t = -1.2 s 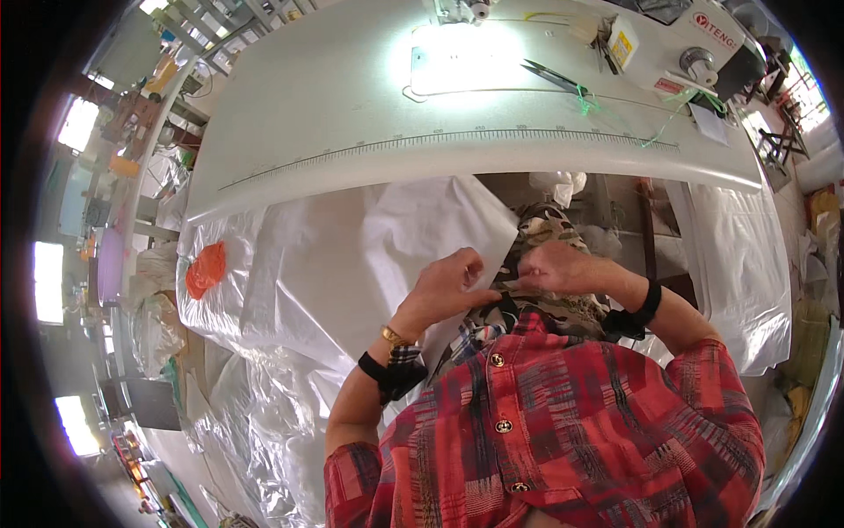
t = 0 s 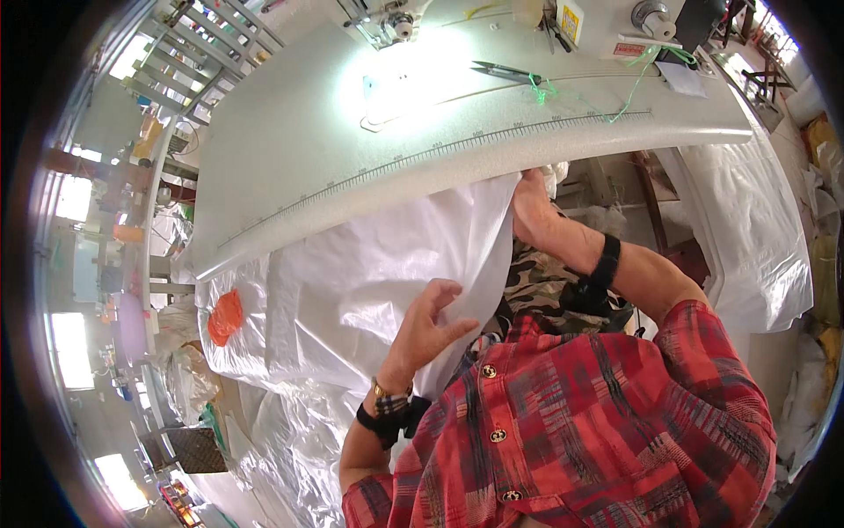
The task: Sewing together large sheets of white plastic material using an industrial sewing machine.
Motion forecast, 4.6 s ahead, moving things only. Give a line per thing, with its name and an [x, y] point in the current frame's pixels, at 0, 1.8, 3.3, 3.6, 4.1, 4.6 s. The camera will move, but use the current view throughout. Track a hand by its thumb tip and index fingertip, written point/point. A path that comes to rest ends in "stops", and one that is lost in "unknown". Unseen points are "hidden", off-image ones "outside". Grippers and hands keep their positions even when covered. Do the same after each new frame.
white woven plastic sheet: [396, 277] [365, 247] [391, 259] [387, 258] [383, 260] [380, 256]
clear plastic sheet: hidden hidden [235, 336] [235, 336] [243, 312] [241, 318]
right hand: [491, 171]/[481, 163] [663, 225]/[651, 207] [297, 172]/[281, 158] stops

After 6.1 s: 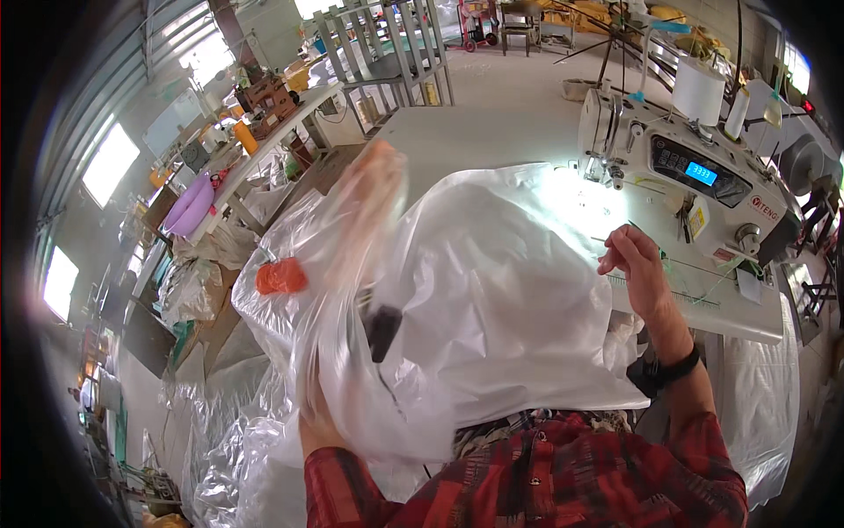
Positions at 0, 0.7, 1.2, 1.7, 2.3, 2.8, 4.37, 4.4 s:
white woven plastic sheet: [508, 297] [508, 297] [508, 297] [525, 301] [533, 307] [534, 311] [545, 315] [546, 312]
clear plastic sheet: [363, 323] [506, 284] [506, 278] [515, 252] [558, 233] [576, 229] [578, 273] [585, 272]
left hand: [391, 174]/[386, 177] [451, 158]/[451, 159] [452, 168]/[450, 172] [516, 201]/[513, 183] [517, 184]/[510, 181] [519, 169]/[511, 175] [527, 174]/[521, 170] [528, 176]/[522, 173]
right hand: [606, 232]/[597, 251] [587, 280]/[583, 273] [551, 218]/[553, 198] [543, 229]/[544, 215] [545, 233]/[545, 214] [547, 231]/[545, 217] [564, 246]/[555, 236] [567, 251]/[558, 240]

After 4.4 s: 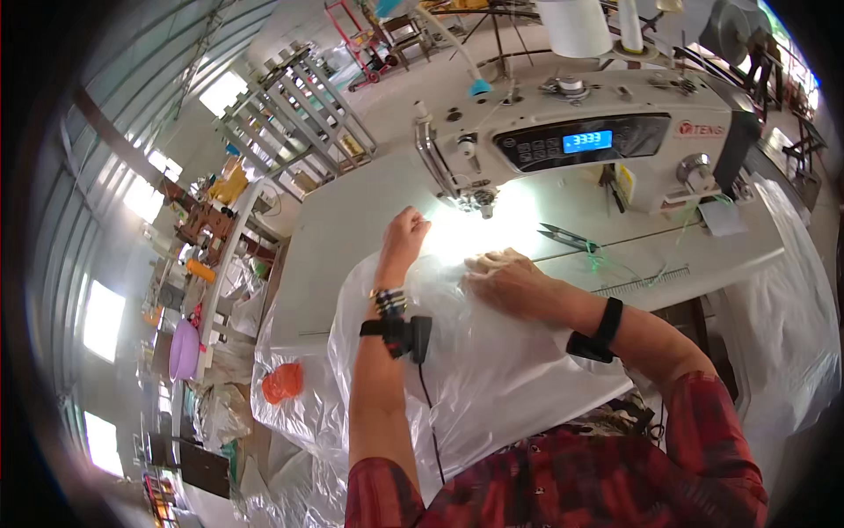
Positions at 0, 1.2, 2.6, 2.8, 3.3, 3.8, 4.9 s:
white woven plastic sheet: [491, 354] [484, 388] [472, 386] [476, 383] [493, 363] stops
clear plastic sheet: [446, 363] [451, 368] [452, 382] [457, 381] [468, 365] [466, 361] [463, 357]
left hand: [424, 222]/[418, 221] [437, 234]/[430, 218] [467, 232]/[474, 248] [478, 244]/[478, 265] [481, 237]/[472, 243] [480, 251]/[472, 243] [494, 269]/[479, 242]
right hand: [485, 288]/[472, 279] [473, 253]/[487, 240] [487, 284]/[477, 259] [499, 290]/[484, 267] [494, 240]/[492, 238] [493, 249]/[496, 244] [493, 253]/[499, 250]

